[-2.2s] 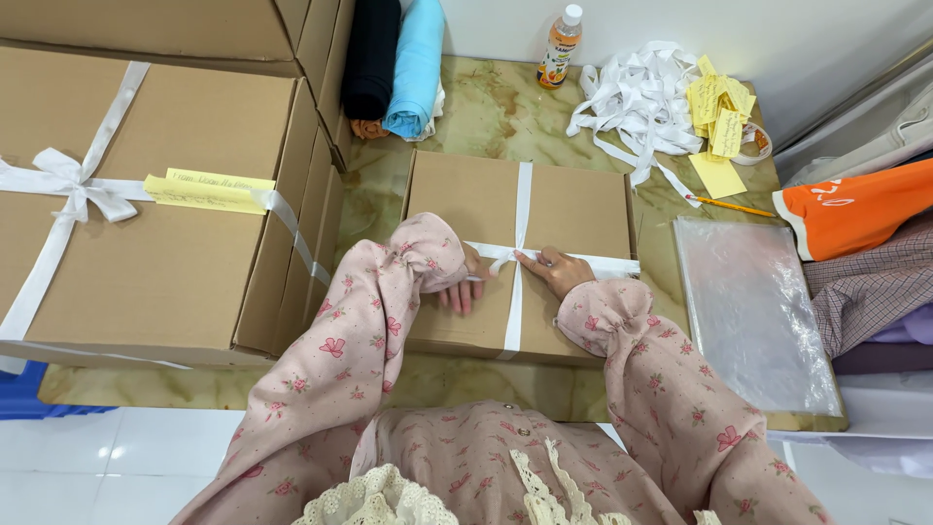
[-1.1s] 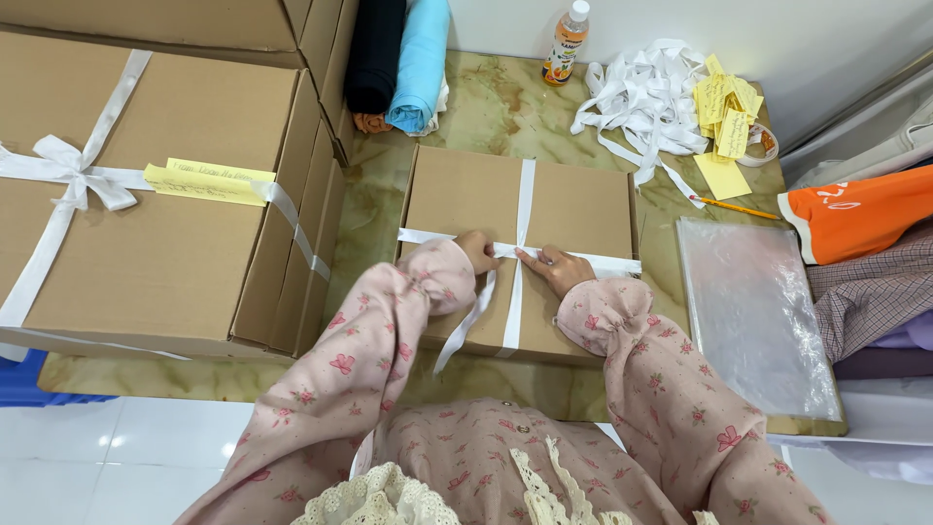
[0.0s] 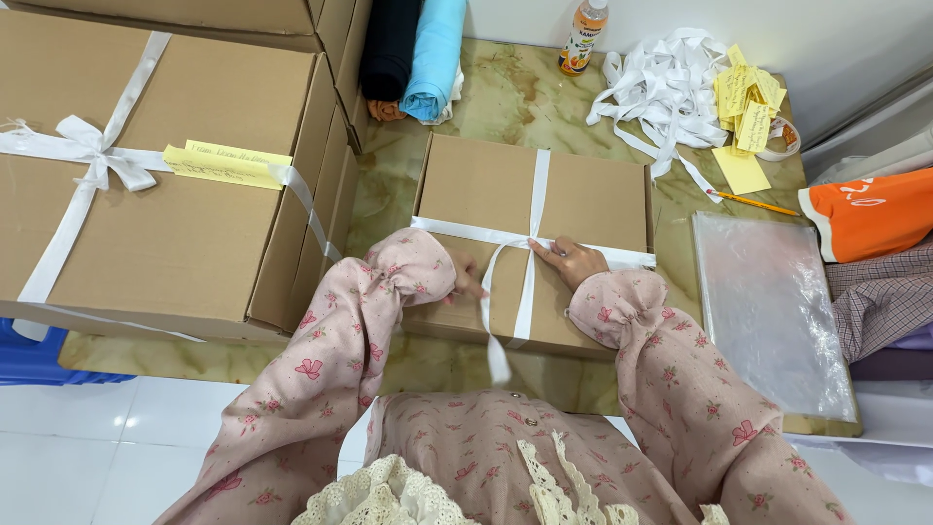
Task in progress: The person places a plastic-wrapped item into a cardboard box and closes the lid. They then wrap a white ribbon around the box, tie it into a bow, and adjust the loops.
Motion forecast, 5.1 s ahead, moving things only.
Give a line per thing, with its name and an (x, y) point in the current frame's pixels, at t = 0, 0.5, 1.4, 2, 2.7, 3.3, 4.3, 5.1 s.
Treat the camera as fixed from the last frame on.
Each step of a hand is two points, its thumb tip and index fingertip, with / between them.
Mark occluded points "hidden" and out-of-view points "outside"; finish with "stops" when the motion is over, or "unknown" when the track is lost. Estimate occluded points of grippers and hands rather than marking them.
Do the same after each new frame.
left hand: (479, 298)/(461, 289) (505, 261)/(495, 254) (510, 220)/(510, 222) (524, 213)/(520, 210) (532, 217)/(528, 212) (536, 238)/(540, 227) (536, 225)/(538, 213) (537, 238)/(546, 236)
right hand: (554, 254)/(528, 247) (553, 255)/(528, 249) (549, 256)/(525, 249) (549, 260)/(524, 252) (548, 260)/(524, 251) (553, 257)/(528, 251) (556, 239)/(559, 236) (564, 237)/(570, 231)

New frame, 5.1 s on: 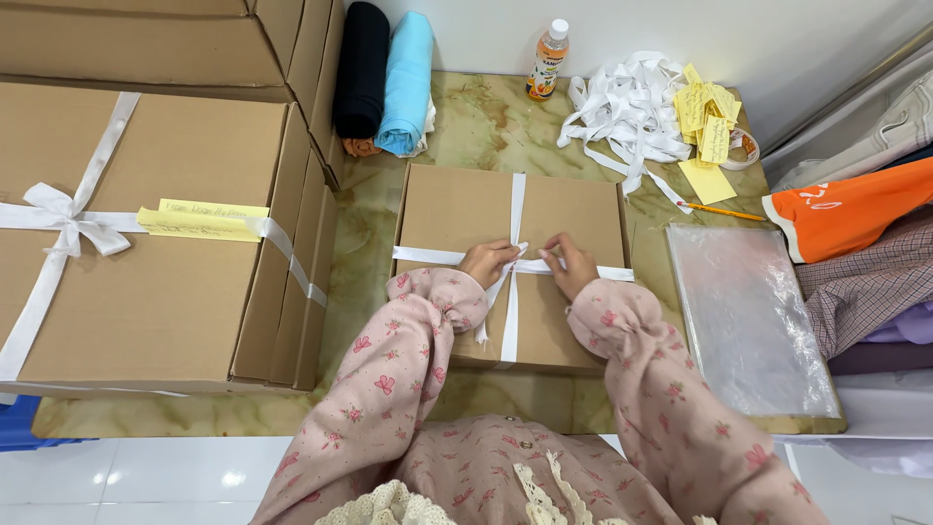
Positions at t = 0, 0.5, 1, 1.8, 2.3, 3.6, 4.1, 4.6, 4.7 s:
left hand: (514, 256)/(523, 254) (513, 255)/(522, 250) (512, 254)/(508, 250) (512, 255)/(505, 249) (512, 251)/(516, 246) (509, 248)/(513, 242) (504, 236)/(502, 232) (525, 253)/(526, 250) (525, 255)/(525, 253)
right hand: (540, 253)/(546, 247) (535, 251)/(534, 257) (527, 246)/(525, 241) (520, 248)/(531, 243) (521, 249)/(530, 245) (517, 235)/(527, 238) (513, 236)/(524, 239) (526, 227)/(533, 233) (529, 227)/(535, 232)

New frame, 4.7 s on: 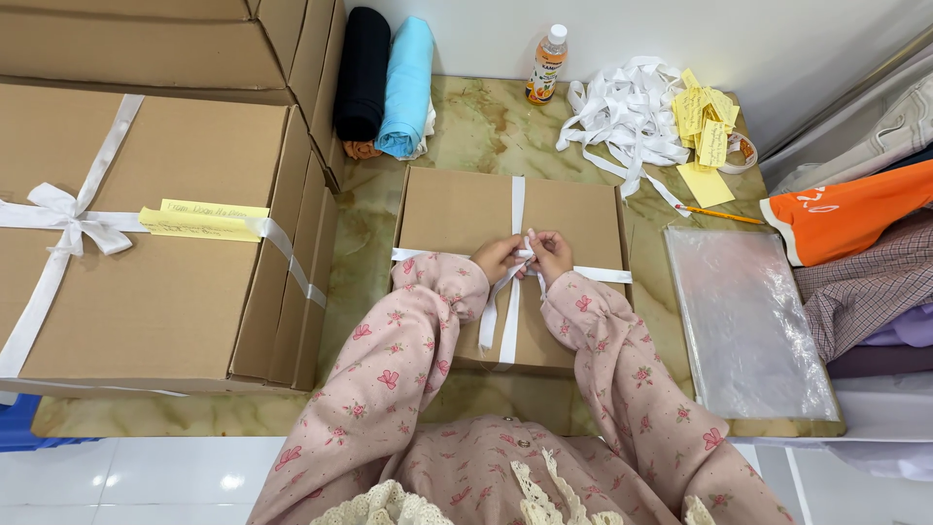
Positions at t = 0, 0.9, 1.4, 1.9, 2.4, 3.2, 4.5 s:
right hand: (530, 229)/(535, 234) (524, 250)/(525, 234) (527, 249)/(541, 242) (526, 250)/(524, 239) (526, 250)/(536, 233) (519, 267)/(520, 240) (531, 261)/(532, 269)

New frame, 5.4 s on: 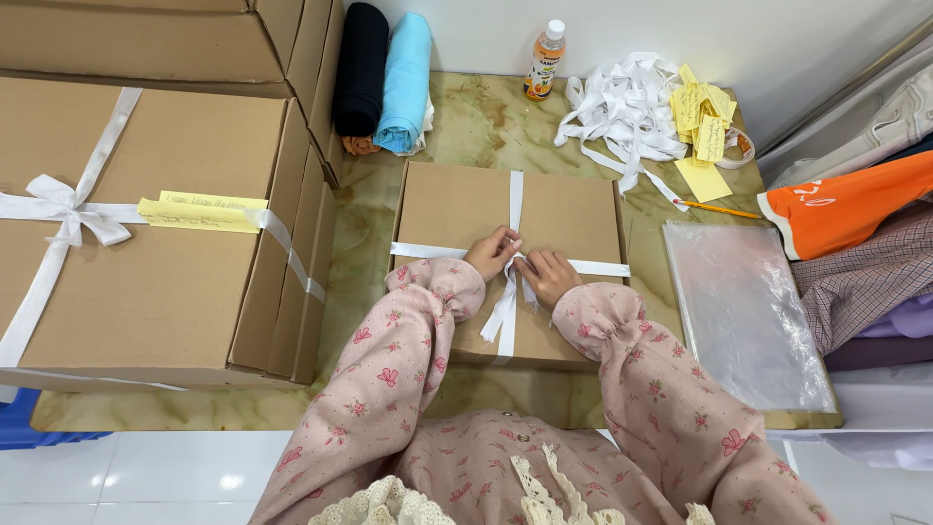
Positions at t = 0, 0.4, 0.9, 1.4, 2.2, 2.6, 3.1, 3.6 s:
left hand: (519, 244)/(519, 238) (520, 249)/(513, 235) (517, 249)/(514, 234) (471, 233)/(463, 237) (482, 246)/(481, 234) (477, 243)/(475, 236) (465, 239)/(462, 231) (476, 280)/(473, 279)
right hand: (524, 264)/(518, 260) (525, 263)/(519, 261) (525, 265)/(517, 267) (547, 261)/(548, 263) (523, 272)/(537, 273) (526, 275)/(536, 277) (544, 283)/(553, 270) (530, 271)/(542, 273)

